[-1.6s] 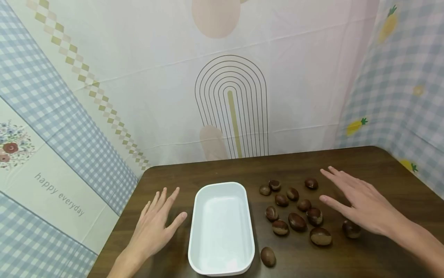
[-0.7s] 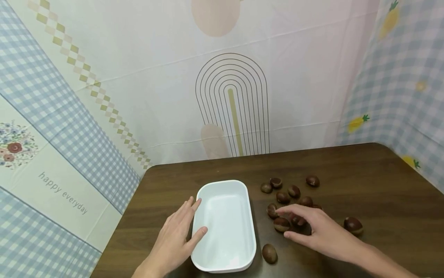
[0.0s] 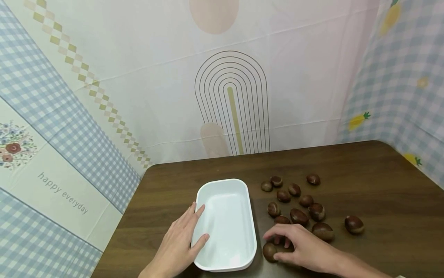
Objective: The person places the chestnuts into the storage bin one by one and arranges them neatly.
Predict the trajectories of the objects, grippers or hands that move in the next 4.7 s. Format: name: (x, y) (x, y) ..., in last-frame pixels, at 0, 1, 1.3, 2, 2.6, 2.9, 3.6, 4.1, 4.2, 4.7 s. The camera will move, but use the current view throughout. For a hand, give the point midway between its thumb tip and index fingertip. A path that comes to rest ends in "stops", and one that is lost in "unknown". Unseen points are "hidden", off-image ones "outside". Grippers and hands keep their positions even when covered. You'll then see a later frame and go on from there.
white rectangular storage bin: (225, 225) (224, 225) (225, 225) (224, 225) (227, 223) (230, 220) (237, 208) (241, 203) stops
brown chestnut: (270, 252) (273, 249) (275, 242) (266, 207) (245, 206) (238, 209) (228, 213) (226, 224) (226, 226) (224, 228)
left hand: (208, 220) (199, 220) (199, 219) (199, 219) (202, 217) (205, 214) (213, 202) (217, 198) stops
right hand: (269, 247) (271, 249) (273, 242) (264, 208) (244, 207) (238, 210) (229, 214) (226, 223) (226, 225) (224, 227)

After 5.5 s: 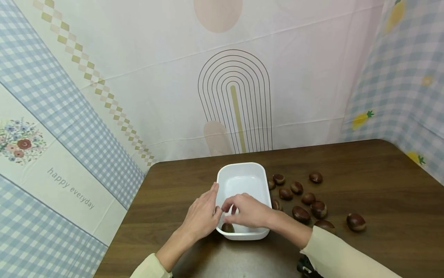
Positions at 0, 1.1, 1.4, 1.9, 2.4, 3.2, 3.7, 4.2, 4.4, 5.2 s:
brown chestnut: (271, 185) (271, 185) (271, 185) (271, 185) (272, 180) (273, 173) (275, 164) (268, 163) (264, 164) (244, 185)
right hand: (226, 215) (270, 168) (272, 173) (272, 179) unknown

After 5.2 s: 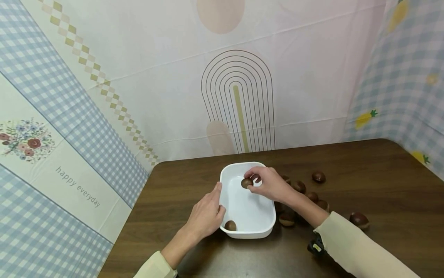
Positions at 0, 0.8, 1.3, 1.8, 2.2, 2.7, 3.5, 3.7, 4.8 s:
brown chestnut: (247, 183) (231, 207) (230, 215) stops
right hand: (248, 183) (232, 206) (231, 212) (231, 213) (231, 209) (235, 186) (269, 163) (275, 167) (280, 177)

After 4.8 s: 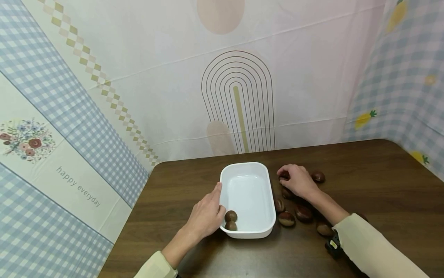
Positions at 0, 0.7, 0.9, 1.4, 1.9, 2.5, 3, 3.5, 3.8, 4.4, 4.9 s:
brown chestnut: (284, 178) (284, 176) (285, 176) (285, 175) (285, 171) (283, 167) (276, 161) (260, 167) (254, 174) (241, 186) (232, 198)
right hand: (280, 177) (281, 176) (282, 176) (282, 174) (282, 171) (281, 167) (274, 160) (259, 167) (253, 173) (240, 185) (231, 197)

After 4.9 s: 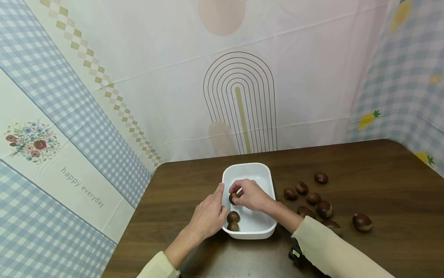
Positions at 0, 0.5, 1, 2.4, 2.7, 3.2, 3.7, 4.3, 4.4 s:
right hand: (234, 197) (234, 202) (236, 201) (261, 168) (281, 163) (309, 163) (316, 169) (318, 173) (318, 174)

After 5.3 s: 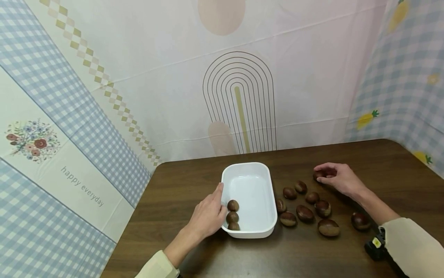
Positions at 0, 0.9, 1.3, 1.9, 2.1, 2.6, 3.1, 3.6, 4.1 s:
brown chestnut: (319, 175) (312, 168) (299, 166) (273, 168) (264, 171) (250, 178) (239, 184) (235, 190) (233, 196)
right hand: (316, 174) (310, 167) (297, 166) (272, 168) (263, 171) (249, 178) (237, 184) (234, 191) (234, 192)

